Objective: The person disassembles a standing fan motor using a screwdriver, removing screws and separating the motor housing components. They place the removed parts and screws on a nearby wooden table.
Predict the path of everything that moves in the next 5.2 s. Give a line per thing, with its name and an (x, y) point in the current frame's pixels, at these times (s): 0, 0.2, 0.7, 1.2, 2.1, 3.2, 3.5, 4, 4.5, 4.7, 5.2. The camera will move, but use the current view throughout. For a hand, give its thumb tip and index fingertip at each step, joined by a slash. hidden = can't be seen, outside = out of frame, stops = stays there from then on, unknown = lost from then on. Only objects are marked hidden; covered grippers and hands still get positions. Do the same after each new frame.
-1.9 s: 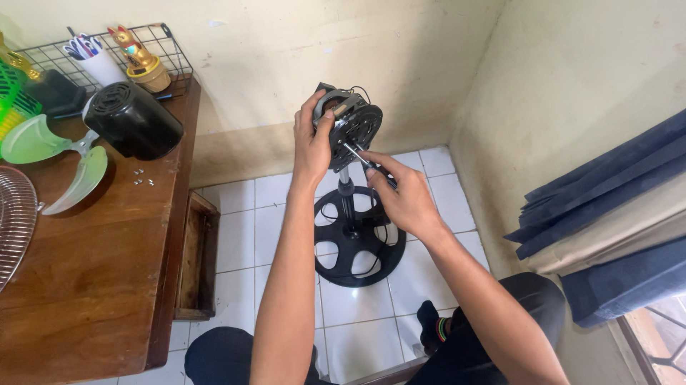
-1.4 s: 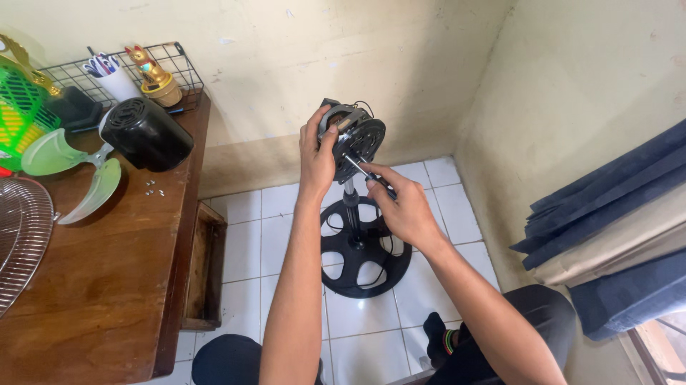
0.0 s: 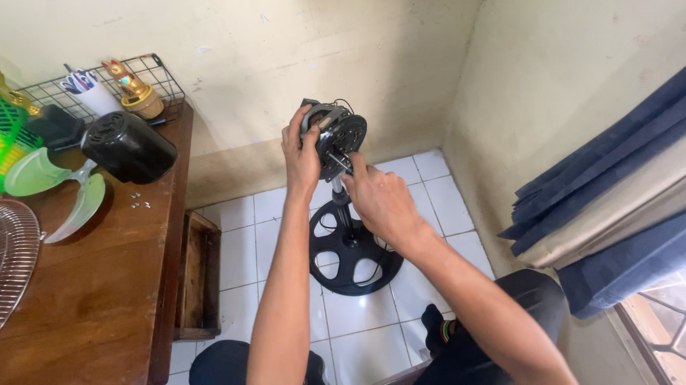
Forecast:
right hand: (345, 179)/(356, 164) (351, 170)/(360, 181) (340, 182)/(356, 171) (345, 184)/(350, 169) (341, 185)/(351, 172) (340, 181)/(354, 179) (338, 181)/(350, 176) (341, 184)/(353, 176) (342, 177)/(358, 183) (341, 181)/(351, 173) (347, 176)/(360, 183)

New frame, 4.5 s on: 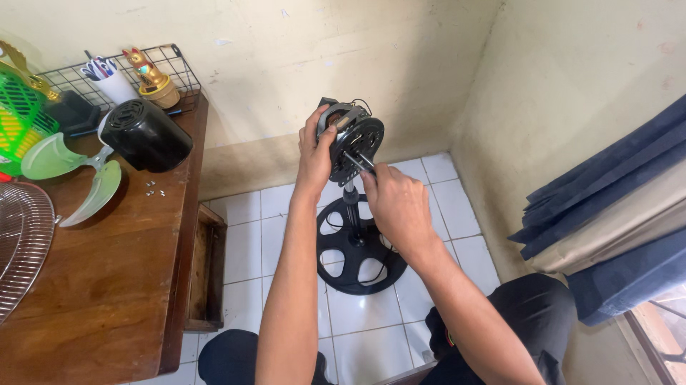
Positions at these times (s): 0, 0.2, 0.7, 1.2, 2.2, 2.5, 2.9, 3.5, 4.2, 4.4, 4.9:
right hand: (363, 174)/(378, 181) (362, 179)/(372, 171) (367, 174)/(380, 182) (364, 179)/(373, 168) (363, 175)/(376, 176) (360, 183)/(366, 169) (365, 174)/(377, 180) (365, 169)/(379, 181) (364, 173)/(377, 182) (365, 176)/(375, 177) (365, 171)/(379, 186)

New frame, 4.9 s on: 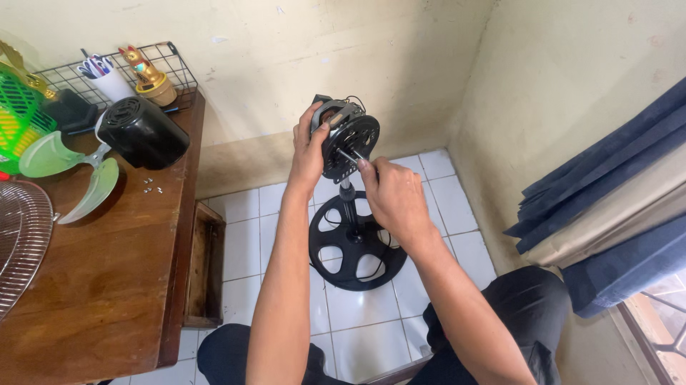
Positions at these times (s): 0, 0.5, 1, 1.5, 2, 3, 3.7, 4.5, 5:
right hand: (361, 164)/(374, 178) (354, 174)/(362, 164) (354, 173)/(363, 162) (359, 168)/(371, 175) (356, 174)/(362, 161) (359, 171)/(369, 164) (359, 172)/(368, 168) (358, 171)/(372, 173) (348, 171)/(368, 168)

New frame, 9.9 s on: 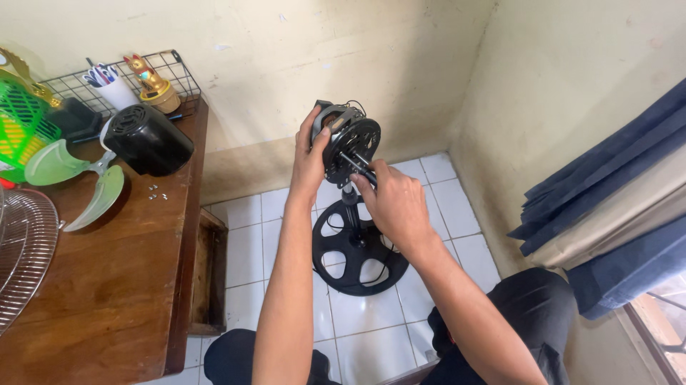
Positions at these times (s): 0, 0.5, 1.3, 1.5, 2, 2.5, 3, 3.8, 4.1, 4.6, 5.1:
black-handled screwdriver: (363, 173) (361, 164) (359, 165) (360, 170) (388, 200) (374, 247) (369, 262) (369, 272) (400, 248) (397, 254) (409, 248)
round black motor cover plate: (353, 150) (353, 150) (351, 143) (353, 151) (374, 174) (363, 225) (362, 242) (352, 257) (345, 262) (356, 268) (369, 264)
left hand: (327, 128)/(320, 107) (316, 127)/(310, 111) (325, 156)/(324, 153) (325, 161)/(326, 157) (341, 189)/(342, 182) (329, 241)/(328, 231) (331, 253)/(334, 245) (331, 252)/(327, 249) (318, 254)/(312, 245) (331, 258)/(327, 249) (335, 255)/(323, 239)
right hand: (355, 177)/(372, 173) (358, 168)/(367, 160) (356, 171)/(362, 157) (358, 177)/(363, 160) (387, 210)/(393, 194) (373, 255)/(378, 240) (365, 270)/(370, 256) (368, 278)/(371, 261) (407, 251)/(399, 242) (382, 276)/(387, 256) (393, 269)/(399, 253)

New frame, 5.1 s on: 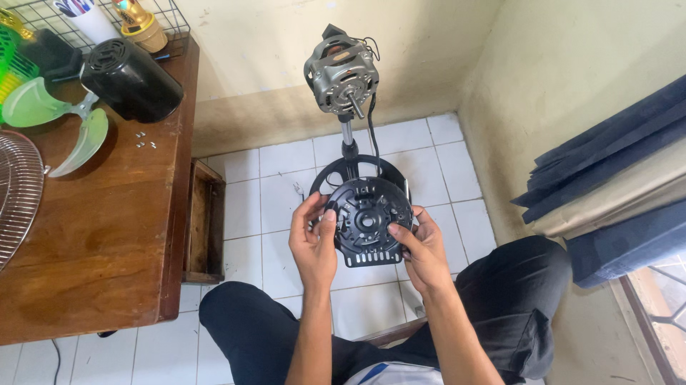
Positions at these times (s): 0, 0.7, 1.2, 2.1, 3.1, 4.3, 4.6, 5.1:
black-handled screwdriver: (409, 207) (410, 213) (411, 206) (376, 196) (308, 165) (345, 174) (367, 174) (389, 197)
round black motor cover plate: (368, 220) (369, 220) (371, 221) (338, 219) (283, 195) (305, 189) (325, 188) (338, 205)
small silver screw: hidden (351, 208) (346, 210) (255, 208) (147, 147) hidden hidden hidden
left hand: (332, 210)/(320, 194) (352, 210)/(344, 206) (345, 213)/(339, 209) (260, 209)/(250, 210) (150, 154)/(146, 152) (217, 168)/(208, 159) (289, 205)/(292, 182) (323, 230)/(336, 219)
right hand: (392, 227)/(398, 212) (391, 229)/(400, 213) (394, 228)/(403, 212) (362, 224)/(368, 207) (301, 192)/(304, 175) (328, 189)/(337, 177) (348, 190)/(357, 178) (375, 207)/(380, 199)

